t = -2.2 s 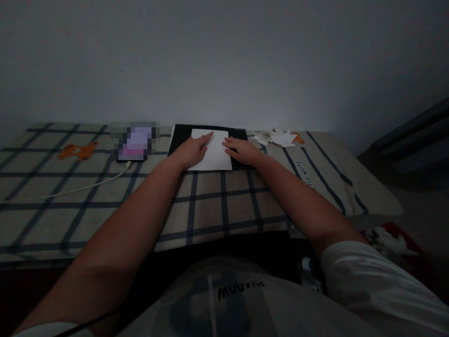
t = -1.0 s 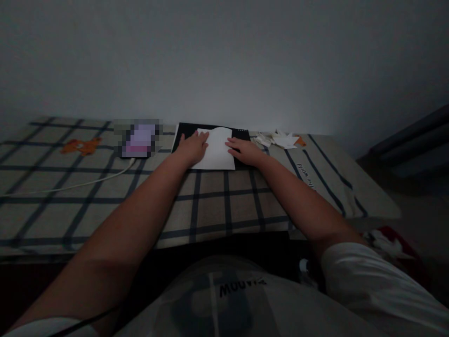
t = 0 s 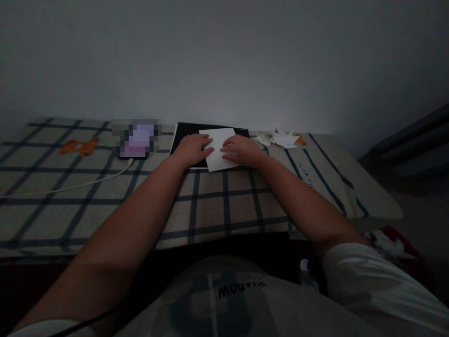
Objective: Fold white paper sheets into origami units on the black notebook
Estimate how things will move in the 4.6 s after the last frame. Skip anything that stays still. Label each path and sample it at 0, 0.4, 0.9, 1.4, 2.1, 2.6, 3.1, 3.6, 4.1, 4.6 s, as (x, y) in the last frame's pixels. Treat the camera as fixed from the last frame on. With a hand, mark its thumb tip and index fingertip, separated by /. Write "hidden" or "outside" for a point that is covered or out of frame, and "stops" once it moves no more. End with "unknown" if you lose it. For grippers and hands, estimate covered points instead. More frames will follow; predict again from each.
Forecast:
white paper sheet: (218, 149) (220, 144) (214, 150) (222, 141) (222, 140) (219, 148) (222, 151) (218, 155) stops
left hand: (212, 149)/(212, 141) (211, 147)/(210, 140) (198, 123)/(202, 123) (216, 141)/(214, 137) (218, 147)/(212, 137) (216, 142)/(210, 133) (223, 157)/(219, 142) (213, 146)/(213, 137) stops
right hand: (222, 158)/(219, 152) (213, 164)/(213, 168) (218, 140)/(226, 145) (248, 120)/(235, 128) (258, 125)/(258, 127) (246, 160)/(251, 165) (245, 138)/(243, 139) (226, 151)/(224, 138) (223, 153)/(224, 140) (221, 153)/(223, 140)

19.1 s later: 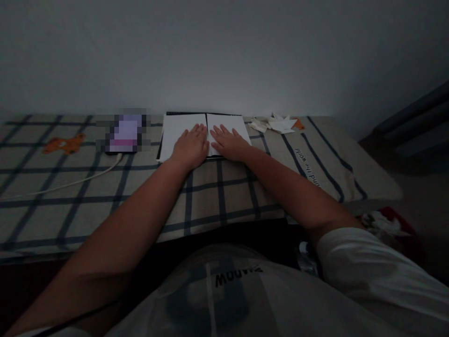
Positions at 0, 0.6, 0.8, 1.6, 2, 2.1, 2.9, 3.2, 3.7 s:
white paper sheet: (208, 136) (207, 136) (207, 136) (208, 136) (208, 135) (208, 136) (210, 137) (210, 137) (227, 132)

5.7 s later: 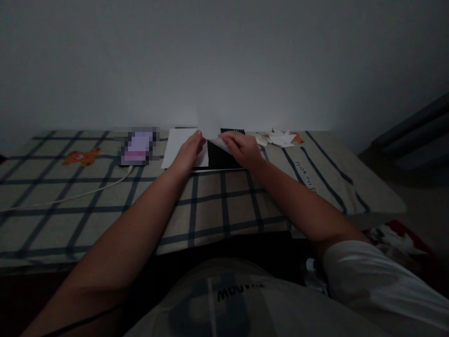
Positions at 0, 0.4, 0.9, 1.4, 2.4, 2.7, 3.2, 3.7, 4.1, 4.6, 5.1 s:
white paper sheet: (214, 131) (207, 143) (217, 140) (226, 149) (229, 144) (229, 144) (229, 144) (229, 145) (228, 145) (220, 139) (217, 141)
white paper half sheet: (181, 145) (181, 145) (181, 145) (188, 146) (176, 140) (177, 127) (184, 152) (192, 150) hidden hidden hidden
black spiral notebook: (215, 154) (215, 154) (215, 154) (215, 154) (206, 150) (210, 145) (211, 133) (212, 139) (210, 150) stops
left hand: (200, 133)/(206, 132) (196, 143)/(197, 132) (199, 136)/(194, 122) (201, 171)/(196, 155) (175, 147)/(175, 135) (185, 155)/(196, 140) (193, 174)/(202, 167) (208, 170)/(213, 162) (198, 159)/(199, 145) (204, 152)/(203, 144) (205, 142)/(210, 135)
right hand: (224, 137)/(215, 137) (215, 148)/(212, 151) (236, 137)/(235, 118) (219, 156)/(213, 150) (212, 164)/(204, 162) (214, 151)/(205, 149) (223, 136)/(217, 137) (217, 145)/(208, 143) (211, 168)/(205, 166) (218, 139)/(212, 139) (212, 148)/(210, 151)

